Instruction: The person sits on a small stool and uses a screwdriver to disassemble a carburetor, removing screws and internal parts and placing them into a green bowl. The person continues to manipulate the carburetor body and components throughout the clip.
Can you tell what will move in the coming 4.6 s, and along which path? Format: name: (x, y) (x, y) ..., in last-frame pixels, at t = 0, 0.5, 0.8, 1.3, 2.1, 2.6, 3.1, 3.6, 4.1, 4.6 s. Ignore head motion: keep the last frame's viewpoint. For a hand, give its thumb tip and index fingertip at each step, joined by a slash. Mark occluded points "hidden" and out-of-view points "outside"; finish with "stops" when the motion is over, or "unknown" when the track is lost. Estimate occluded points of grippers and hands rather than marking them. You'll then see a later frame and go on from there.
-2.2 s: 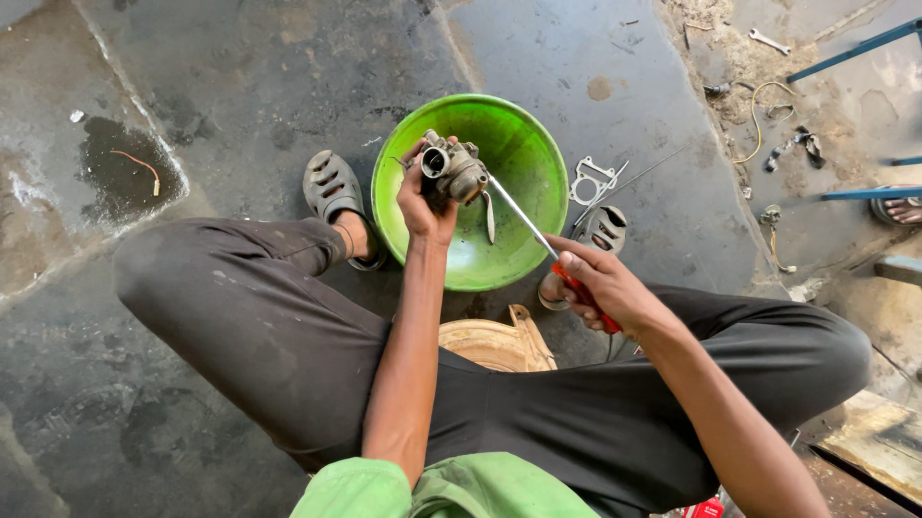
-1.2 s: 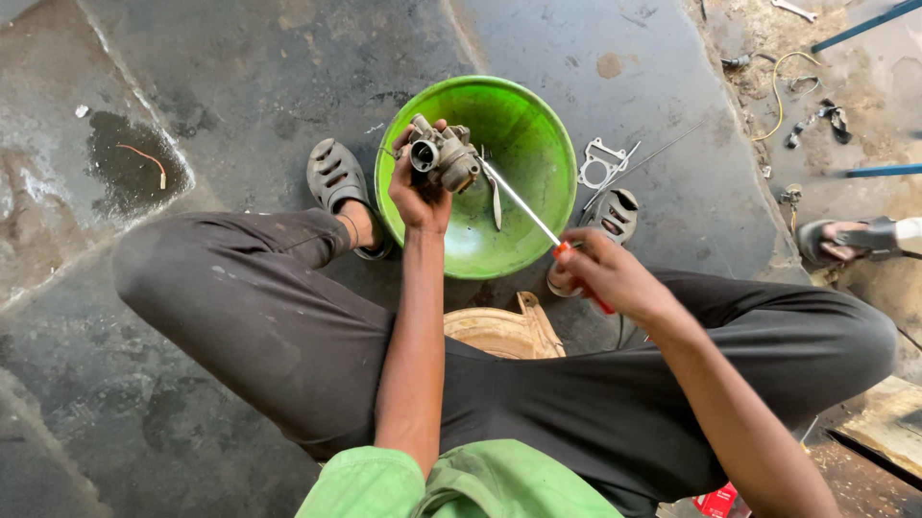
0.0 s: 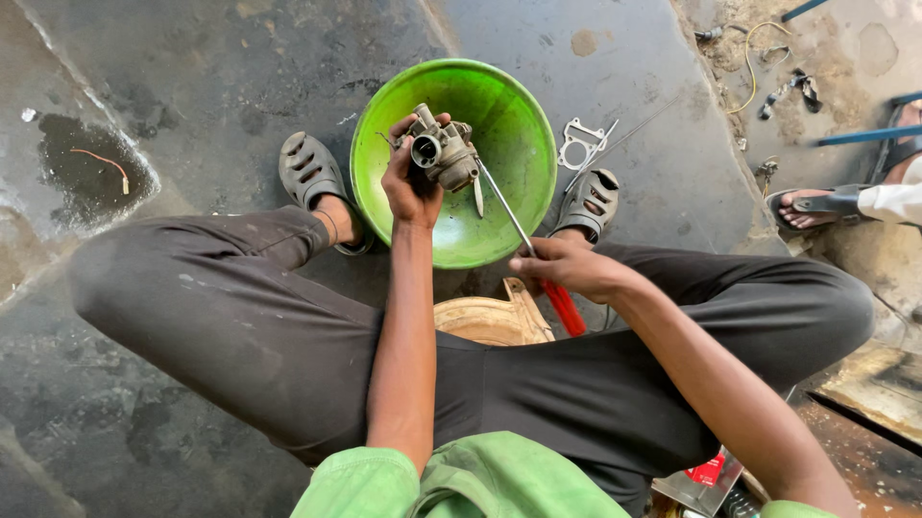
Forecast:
metal carburetor body: (438, 147) (442, 149) (444, 150) (445, 148) (452, 149) (450, 145) (449, 143) (452, 144) (450, 143) (475, 154)
red-handled screwdriver: (530, 249) (521, 254) (531, 255) (523, 256) (537, 251) (540, 249) (539, 248) (531, 248) (556, 244) (548, 195)
metal float bowl cover: (458, 173) (461, 174) (464, 175) (465, 174) (471, 175) (469, 172) (469, 168) (470, 169) (470, 166) (492, 183)
left hand: (405, 142)/(413, 117) (410, 140)/(419, 116) (412, 140)/(421, 117) (412, 140)/(423, 116) (418, 138)/(430, 114) (416, 137)/(428, 112) (416, 137)/(426, 113) (419, 136)/(428, 113) (417, 137)/(424, 113) (447, 144)/(459, 122)
right hand: (512, 274)/(517, 274) (510, 270)/(500, 264) (514, 272)/(518, 270) (522, 238)/(514, 249) (530, 232)/(525, 237) (521, 230)/(530, 229) (517, 221)/(522, 232) (519, 217)/(517, 231) (521, 213)/(525, 237) (516, 162)/(526, 180)

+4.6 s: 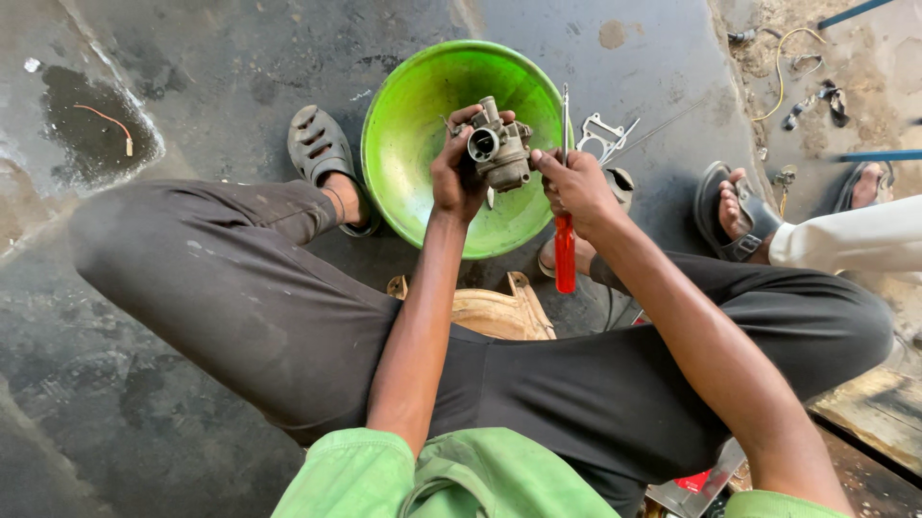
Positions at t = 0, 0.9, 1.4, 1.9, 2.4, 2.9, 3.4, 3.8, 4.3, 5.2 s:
metal carburetor body: (494, 142) (505, 145) (465, 129) (431, 134) (457, 126) (486, 126) (477, 126) (478, 127) (477, 123) (492, 131)
red-handled screwdriver: (565, 191) (546, 200) (564, 207) (539, 192) (636, 103) (570, 197) (557, 192) (547, 213) (553, 188) (540, 157)
white plastic float: hidden hidden (486, 141) (448, 144) (472, 143) (506, 148) (500, 147) (500, 145) (499, 141) hidden
left hand: (466, 130)/(479, 107) (472, 136)/(481, 119) (433, 127)/(452, 107) (395, 134)/(420, 114) (418, 121)/(445, 99) (451, 119)/(468, 96) (442, 124)/(456, 98) (442, 123)/(455, 96) (440, 123)/(452, 97) (466, 126)/(476, 114)
right hand: (536, 154)/(544, 174) (500, 181)/(510, 190) (513, 188)/(523, 191) (492, 189)/(526, 173) (617, 86)/(598, 92) (558, 188)/(541, 147) (545, 191)/(523, 150) (541, 195)/(518, 151) (536, 196)/(515, 151) (506, 178)/(493, 163)

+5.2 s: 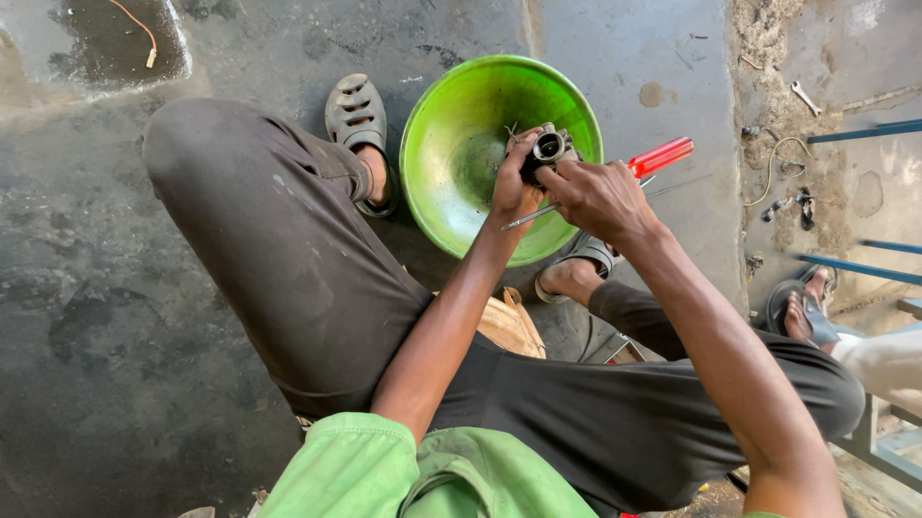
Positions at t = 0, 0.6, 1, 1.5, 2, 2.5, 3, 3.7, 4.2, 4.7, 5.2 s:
metal carburetor body: (549, 150) (542, 151) (481, 134) (491, 138) (490, 140) (460, 143) (486, 129) (460, 112) (479, 96) (464, 127) (457, 133)
red-handled screwdriver: (599, 186) (576, 179) (566, 215) (548, 180) (554, 174) (557, 196) (567, 204) (661, 205) (564, 223) (560, 222) (584, 215)
white plastic float: hidden hidden (491, 143) (505, 145) (512, 143) (521, 179) hidden hidden hidden hidden hidden
left hand: (526, 138)/(538, 130) (522, 141)/(535, 135) (451, 127)/(473, 110) (457, 133)/(484, 116) (456, 134)/(479, 118) (427, 142)/(429, 135) (510, 131)/(455, 100) (425, 118)/(440, 97) (434, 108)/(481, 77) (433, 135)/(471, 107) (422, 139)/(455, 113)
right hand: (559, 196)/(554, 180) (535, 185)/(539, 185) (534, 199)/(539, 186) (494, 172)/(518, 120) (505, 166)/(530, 131) (517, 191)/(540, 165) (550, 170)/(568, 171) (658, 181)/(645, 185) (565, 283)/(549, 231) (575, 208)/(556, 208) (568, 209)/(598, 236)

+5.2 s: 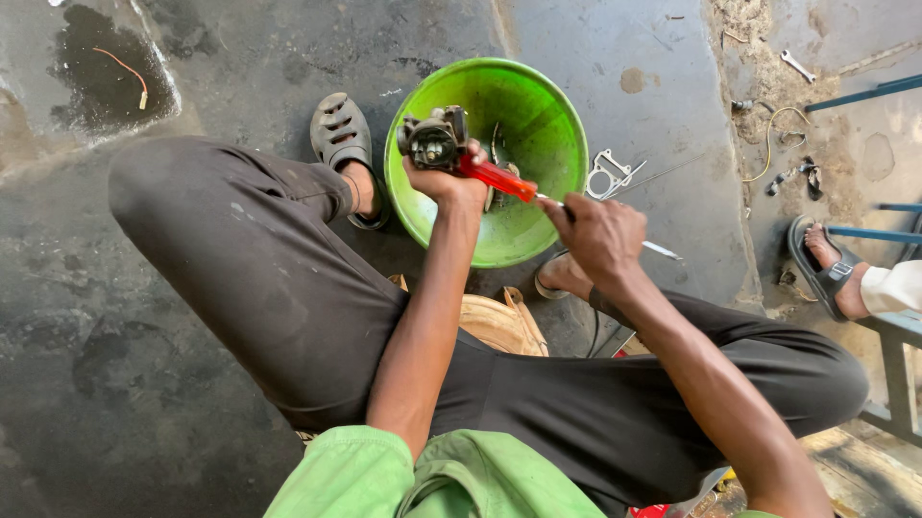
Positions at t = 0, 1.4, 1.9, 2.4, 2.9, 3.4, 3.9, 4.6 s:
metal carburetor body: (434, 140) (442, 148) (460, 156) (473, 150) (468, 153) (478, 149) (502, 151) (487, 136)
red-handled screwdriver: (565, 207) (580, 176) (582, 194) (595, 213) (578, 225) (572, 227) (587, 233) (600, 236)
left hand: (400, 149)/(429, 120) (414, 158)/(449, 135) (427, 167)/(465, 144) (446, 165)/(481, 138) (438, 166)/(478, 143) (452, 160)/(491, 140) (470, 149)/(514, 128) (450, 101)/(478, 95)
right hand: (548, 203)/(582, 226) (636, 184)/(634, 175) (610, 197)/(611, 192) (629, 224)/(635, 219) (615, 225)/(615, 223) (662, 271)/(640, 284) (598, 227)/(589, 232) (608, 263)/(587, 240)

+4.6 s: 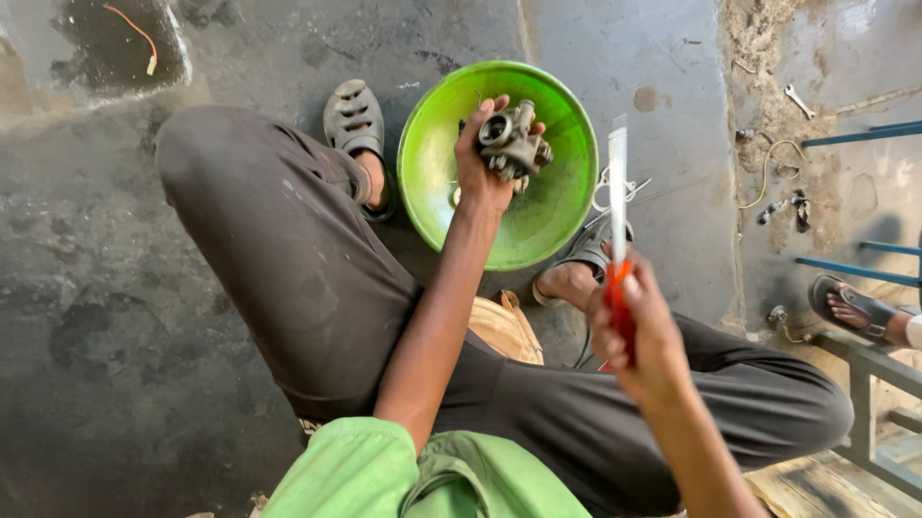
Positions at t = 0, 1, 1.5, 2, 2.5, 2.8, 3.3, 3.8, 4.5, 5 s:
metal carburetor body: (513, 141) (518, 138) (541, 138) stops
red-handled screwdriver: (619, 252) (526, 296) (641, 140) (545, 110) (536, 111) (545, 107) (551, 104) (544, 119) (570, 110) (573, 105)
left hand: (481, 103)/(508, 100) (483, 110)/(518, 102) (502, 122)/(529, 108) (506, 129)/(509, 139) (513, 127)/(509, 131) (530, 123)/(517, 127) (547, 129)/(523, 131) (543, 131)/(520, 134) (538, 132)/(518, 135) (531, 132)/(511, 134)
right hand: (626, 279)/(605, 254) (533, 332)/(525, 307) (585, 168)/(607, 169) (538, 158)/(554, 156) (546, 160)/(562, 169) (548, 158)/(565, 167) (566, 158)/(580, 172) (559, 163)/(577, 155) stops

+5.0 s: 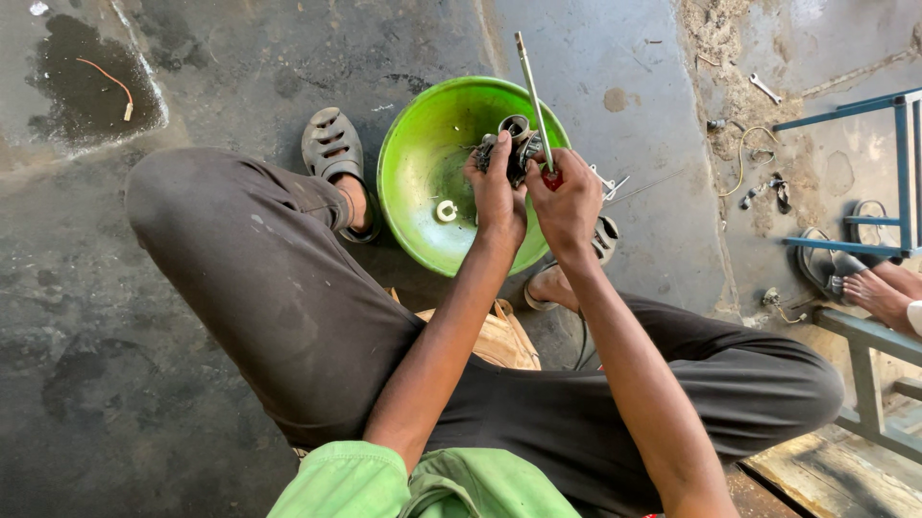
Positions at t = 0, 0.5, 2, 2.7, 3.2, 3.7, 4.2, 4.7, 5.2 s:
metal carburetor body: (510, 148) (503, 144) (459, 160) (503, 165) (480, 159) (482, 156) (471, 158) stops
red-handled screwdriver: (537, 112) (598, 115) (546, 136) (570, 108) (607, 175) (562, 245) hidden hidden hidden
metal float bowl cover: hidden hidden (503, 185) (503, 185) (503, 185) (503, 185) (503, 185) (498, 182) (485, 179)
thin rubber gasket ring: hidden (539, 149) hidden (514, 79) stops
left hand: (501, 142)/(484, 145) (468, 133)/(468, 137) (426, 138)/(465, 128) (476, 125)/(506, 122) (445, 123)/(468, 120) (452, 124)/(473, 123) (441, 127)/(467, 119) (435, 127)/(459, 120) (438, 128)/(460, 122)
right hand: (532, 164)/(542, 162) (569, 161)/(572, 166) (530, 152)/(527, 156) (545, 113)/(539, 119) (587, 170)/(601, 181) (570, 224)/(577, 222) (477, 206)/(514, 174) (480, 197)/(513, 174) (480, 190)/(488, 171)

